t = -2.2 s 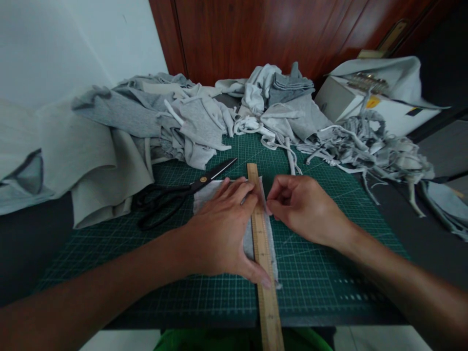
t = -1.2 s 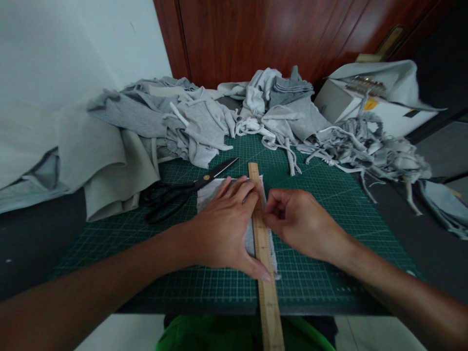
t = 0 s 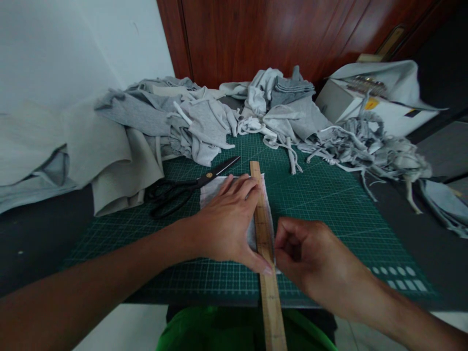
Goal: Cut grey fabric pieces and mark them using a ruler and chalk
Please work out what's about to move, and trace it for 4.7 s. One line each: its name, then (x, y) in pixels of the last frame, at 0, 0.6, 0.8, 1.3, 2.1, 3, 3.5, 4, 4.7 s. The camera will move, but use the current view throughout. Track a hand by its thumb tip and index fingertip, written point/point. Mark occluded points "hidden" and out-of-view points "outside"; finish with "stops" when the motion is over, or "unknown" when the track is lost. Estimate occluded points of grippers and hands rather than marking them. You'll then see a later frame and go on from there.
wooden ruler: (264, 244) (264, 243) (263, 243) (265, 244) (260, 228) (290, 151) (308, 156) stops
black tailor's scissors: (193, 185) (193, 185) (193, 185) (193, 185) (193, 185) (206, 170) (186, 145) (317, 91) (370, 152)
small tailor's chalk: (276, 261) (274, 221) (279, 261) (270, 218) hidden hidden hidden hidden hidden
left hand: (274, 276)/(268, 192) (274, 275)/(267, 193) (275, 275)/(269, 193) (274, 274)/(269, 194) (234, 184)/(243, 171) (212, 176)/(213, 169) (203, 139)/(200, 137) (313, 51)/(309, 39) (285, 191)/(287, 162)
right hand: (278, 256)/(278, 263) (275, 217)/(277, 217) (278, 252)/(281, 255) (272, 212)/(273, 212) (250, 236)/(261, 212) (283, 154)/(285, 145) (292, 161)/(287, 155) (284, 169)/(283, 138) (310, 164)/(291, 155)

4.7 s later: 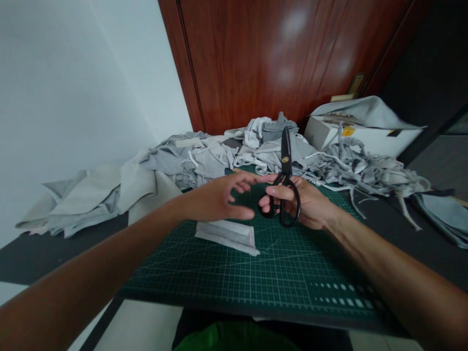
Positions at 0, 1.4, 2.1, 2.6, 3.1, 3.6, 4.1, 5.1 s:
black tailor's scissors: (284, 180) (233, 176) (243, 186) (262, 180) (271, 182) (270, 184) (268, 182) (264, 183)
small grey fabric piece: (227, 235) (232, 190) (240, 198) (250, 195) (244, 198) (246, 195) (249, 200) (248, 201)
left hand: (255, 209)/(259, 188) (240, 169)/(244, 176) (254, 185)/(258, 182) (252, 191)/(250, 169) (258, 192)/(258, 183) (251, 184)/(250, 175) (264, 201)/(263, 192) (267, 210)/(267, 200)
right hand: (263, 189)/(259, 183) (267, 199)/(264, 194) (261, 213)/(250, 202) (267, 189)/(264, 186) (262, 190)/(271, 183) (260, 198)/(273, 185) (265, 197)/(271, 186) (262, 203)/(271, 185)

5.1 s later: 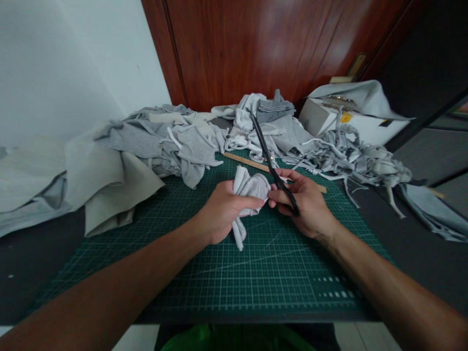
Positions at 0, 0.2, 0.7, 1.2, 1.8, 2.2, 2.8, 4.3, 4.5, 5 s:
black tailor's scissors: (274, 173) (275, 174) (275, 173) (263, 183) (253, 195) (252, 195) (252, 195) (250, 198) stops
small grey fabric piece: (249, 194) (249, 194) (247, 192) (211, 162) (205, 159) (211, 162) (210, 163) (200, 147) (200, 148) (203, 157)
left hand: (272, 205)/(270, 192) (266, 209)/(268, 195) (271, 208)/(266, 193) (234, 152)/(226, 148) (231, 135)/(211, 136) (235, 141)/(218, 139) (236, 141)/(218, 140) (223, 134)/(211, 141) (225, 134)/(212, 141) (219, 139)/(207, 138)
right hand: (265, 197)/(272, 174) (264, 199)/(273, 173) (262, 193)/(269, 172) (257, 201)/(257, 198) (240, 235)/(247, 212) (237, 233)/(246, 211) (240, 236)/(249, 212) (239, 236)/(245, 216) stops

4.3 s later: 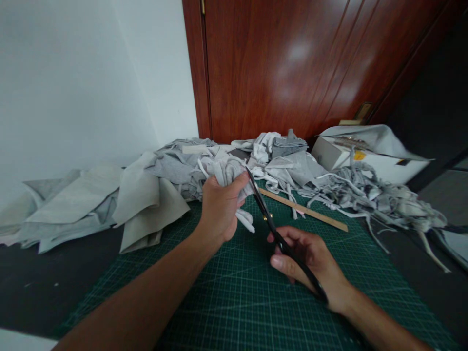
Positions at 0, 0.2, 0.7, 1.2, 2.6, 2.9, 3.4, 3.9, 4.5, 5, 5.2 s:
small grey fabric piece: (234, 181) (234, 182) (237, 190) (235, 191) (232, 193) stops
left hand: (254, 173)/(243, 176) (256, 173)/(244, 177) (251, 177)/(240, 175) (249, 180)/(235, 171) (242, 168)/(235, 166) (242, 167)/(234, 166) (243, 168)/(235, 167) (243, 167)/(236, 167) (247, 169)/(237, 169) (249, 169)/(240, 168) (247, 169)/(241, 167)
right hand: (264, 268)/(268, 247) (265, 268)/(268, 248) (264, 270)/(270, 249) (264, 271)/(269, 250) (262, 276)/(268, 255) (261, 274)/(269, 256) (260, 275)/(268, 256) (261, 273)/(269, 257) (260, 277)/(267, 254) stops

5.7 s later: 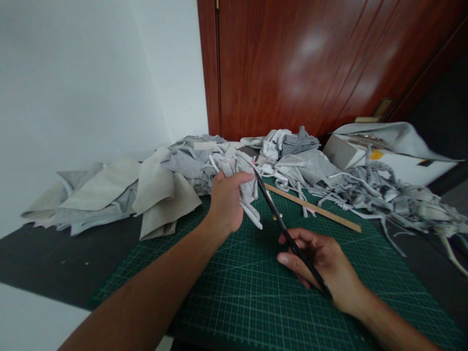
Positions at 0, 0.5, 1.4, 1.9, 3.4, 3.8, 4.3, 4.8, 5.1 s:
black tailor's scissors: (284, 229) (285, 227) (287, 227) (288, 226) (286, 228) (285, 228) (285, 229) (289, 223) (296, 221)
small grey fabric piece: (245, 187) (244, 180) (249, 182) (250, 181) (248, 191) (247, 188) (243, 187) (248, 179) (255, 173)
left hand: (259, 174)/(249, 168) (267, 181)/(254, 177) (277, 187)/(265, 178) (277, 185)/(266, 174) (254, 178)/(246, 173) (255, 171)/(242, 163) (248, 171)/(235, 155) (263, 161)/(259, 151) (276, 152)/(271, 151)
right hand: (272, 264)/(278, 247) (274, 265)/(281, 246) (277, 259)/(282, 243) (278, 258)/(284, 244) (275, 263)/(280, 246) (274, 265)/(281, 247) (275, 267)/(280, 249) (278, 259)/(285, 243) (284, 250)/(289, 236)

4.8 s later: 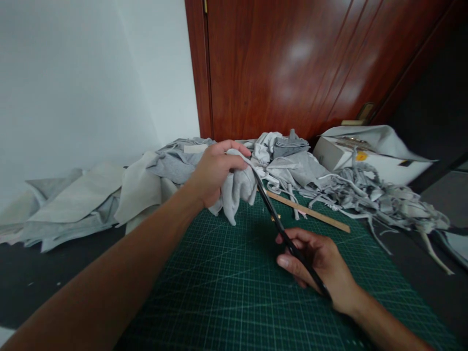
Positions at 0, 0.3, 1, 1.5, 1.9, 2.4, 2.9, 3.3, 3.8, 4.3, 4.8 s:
small grey fabric piece: (238, 185) (245, 179) (245, 181) (243, 180) (244, 180) (244, 181) (243, 181) (239, 181) (242, 177) (245, 179) (244, 180)
left hand: (253, 167)/(249, 156) (265, 157)/(260, 156) (267, 153)/(261, 163) (264, 154)/(260, 160) (267, 156)/(258, 165) (267, 156)/(261, 166) (267, 155)/(262, 165) (253, 161)/(255, 155) (262, 152)/(254, 158) (266, 154)/(257, 161) (267, 154)/(259, 162)
right hand: (270, 268)/(277, 249) (275, 257)/(281, 241) (280, 262)/(281, 241) (280, 259)/(282, 240) (279, 259)/(281, 242) (276, 258)/(281, 245) (273, 258)/(281, 245) (273, 257)/(281, 244) (276, 260)/(281, 242) stops

